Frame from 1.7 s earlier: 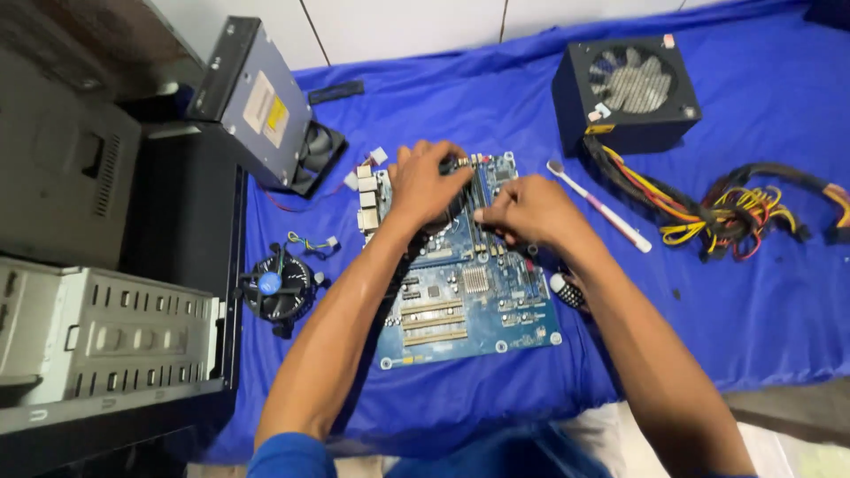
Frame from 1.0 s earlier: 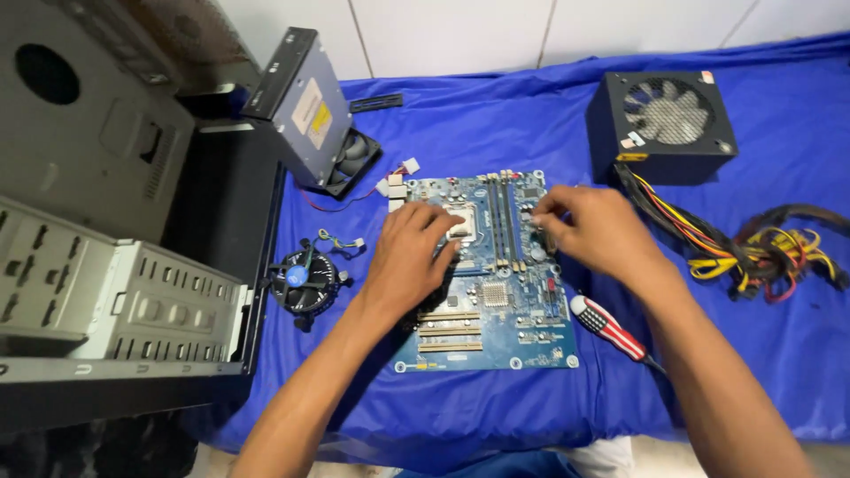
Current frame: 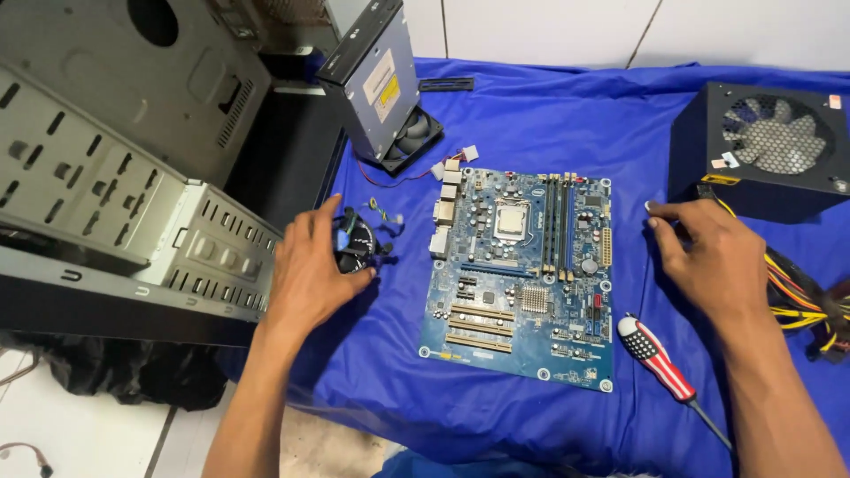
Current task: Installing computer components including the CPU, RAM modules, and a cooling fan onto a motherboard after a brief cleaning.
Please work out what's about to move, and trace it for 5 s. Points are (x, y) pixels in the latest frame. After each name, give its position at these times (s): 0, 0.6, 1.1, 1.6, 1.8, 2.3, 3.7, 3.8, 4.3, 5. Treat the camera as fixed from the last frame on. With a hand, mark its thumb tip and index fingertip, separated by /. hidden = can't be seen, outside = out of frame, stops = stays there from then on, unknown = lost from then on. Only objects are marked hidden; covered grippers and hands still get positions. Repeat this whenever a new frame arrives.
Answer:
round black CPU cooler with blue hub: (351, 244) (504, 213) (530, 213) (517, 211) (503, 209) (490, 206) (465, 198) (470, 199) (487, 195) (480, 209)
left hand: (372, 275)/(336, 196) (509, 251)/(515, 167) (516, 255)/(539, 183) (517, 246)/(527, 172) (482, 222)/(490, 185) (480, 231)/(483, 191) (497, 216)/(481, 152) (506, 220)/(493, 157) (485, 176)/(499, 164) (470, 207)/(477, 182)
right hand: (657, 221)/(653, 209) (654, 223)/(654, 213) (655, 224)/(651, 215) (650, 220)/(647, 211) (607, 232)/(601, 225) (541, 243)/(541, 233) (508, 173)/(497, 163) (508, 170)/(493, 155) (523, 173)/(518, 146) (524, 201)/(525, 181)

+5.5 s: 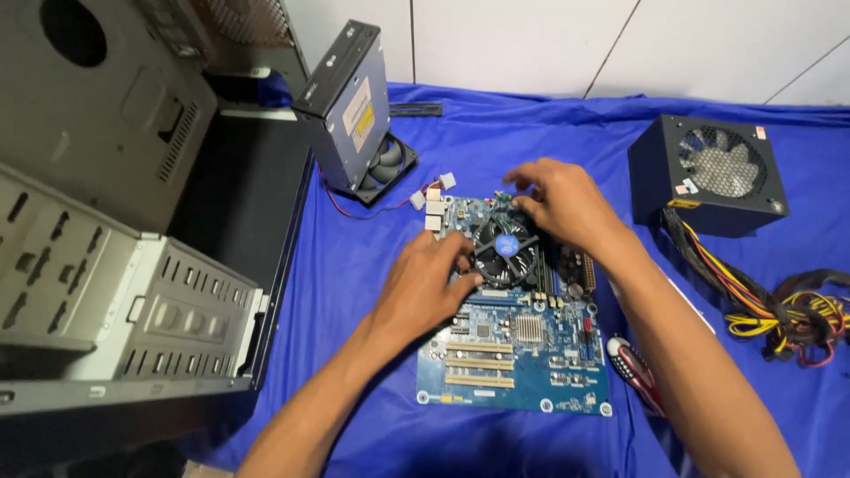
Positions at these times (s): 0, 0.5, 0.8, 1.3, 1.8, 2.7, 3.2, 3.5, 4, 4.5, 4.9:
round black CPU cooler with blue hub: (505, 251) (502, 215) (548, 202) (572, 185) (565, 186) (558, 193) (542, 227) (515, 247) stops
left hand: (476, 283)/(472, 250) (491, 282)/(479, 236) (499, 280)/(482, 242) (500, 278)/(481, 246) (501, 278)/(481, 244) (500, 280)/(481, 244) (465, 275)/(470, 253) (469, 276)/(463, 272) (464, 279)/(465, 265) (468, 274)/(468, 265) (465, 272)/(467, 266)
right hand: (515, 205)/(507, 182) (498, 191)/(495, 185) (499, 190)/(497, 187) (503, 191)/(499, 187) (499, 195)/(498, 192) (504, 199)/(498, 195) (526, 197)/(521, 183) (539, 280)/(536, 270) (528, 286)/(529, 277) stops

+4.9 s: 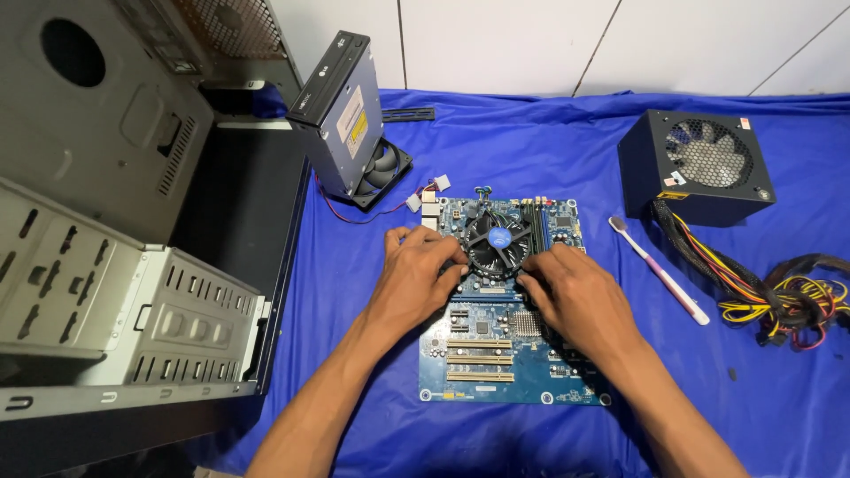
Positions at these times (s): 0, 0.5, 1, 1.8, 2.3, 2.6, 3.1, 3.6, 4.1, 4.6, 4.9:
round black CPU cooler with blue hub: (497, 244) (494, 248) (493, 243) (508, 243) (511, 233) (532, 233) stops
blue motherboard: (511, 299) (511, 299) (511, 299) (511, 299) (511, 299) (511, 299) (515, 301) (540, 286) (533, 283) (540, 278) (530, 280)
fan power cable with white connectors: (421, 195) (421, 195) (421, 195) (421, 195) (421, 195) (421, 195) (421, 195) (421, 195) (430, 186) (394, 209) (394, 209)
left hand: (462, 270)/(463, 264) (465, 272)/(468, 267) (466, 275)/(466, 272) (463, 215)/(466, 208) (470, 215)/(468, 212) (457, 217)/(457, 195) (446, 241)/(420, 233) (470, 221)/(457, 211) (422, 212)/(423, 186) (472, 229)/(440, 225) (449, 244)/(430, 228)
right hand: (526, 278)/(527, 269) (527, 276)/(530, 270) (527, 277)/(538, 277) (529, 217)/(528, 209) (528, 220)/(530, 214) (543, 218)/(544, 202) (580, 237)/(587, 231) (609, 231)/(622, 214) (602, 239)/(613, 212) (599, 243)/(625, 211) (594, 243)/(612, 212)

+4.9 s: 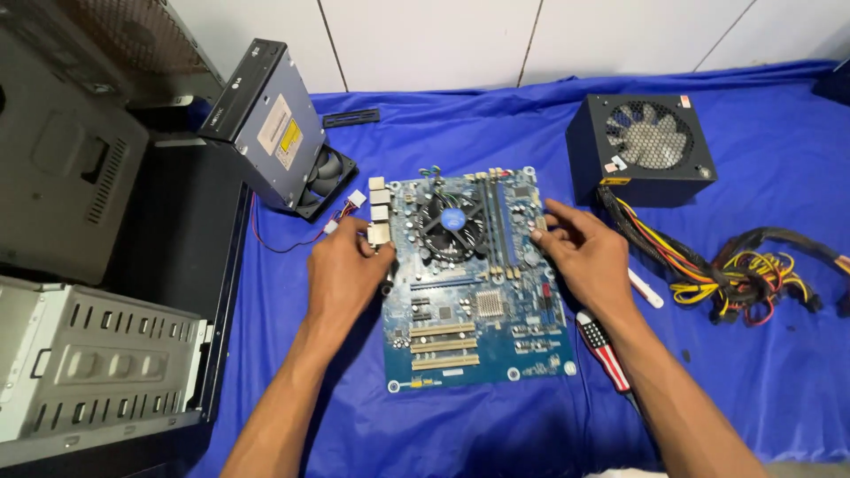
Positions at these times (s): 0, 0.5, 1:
pink and white toothbrush: (643, 287) (602, 252) (583, 231)
right hand: (535, 234)/(551, 201) (615, 263)/(617, 251) (592, 254)/(586, 232)

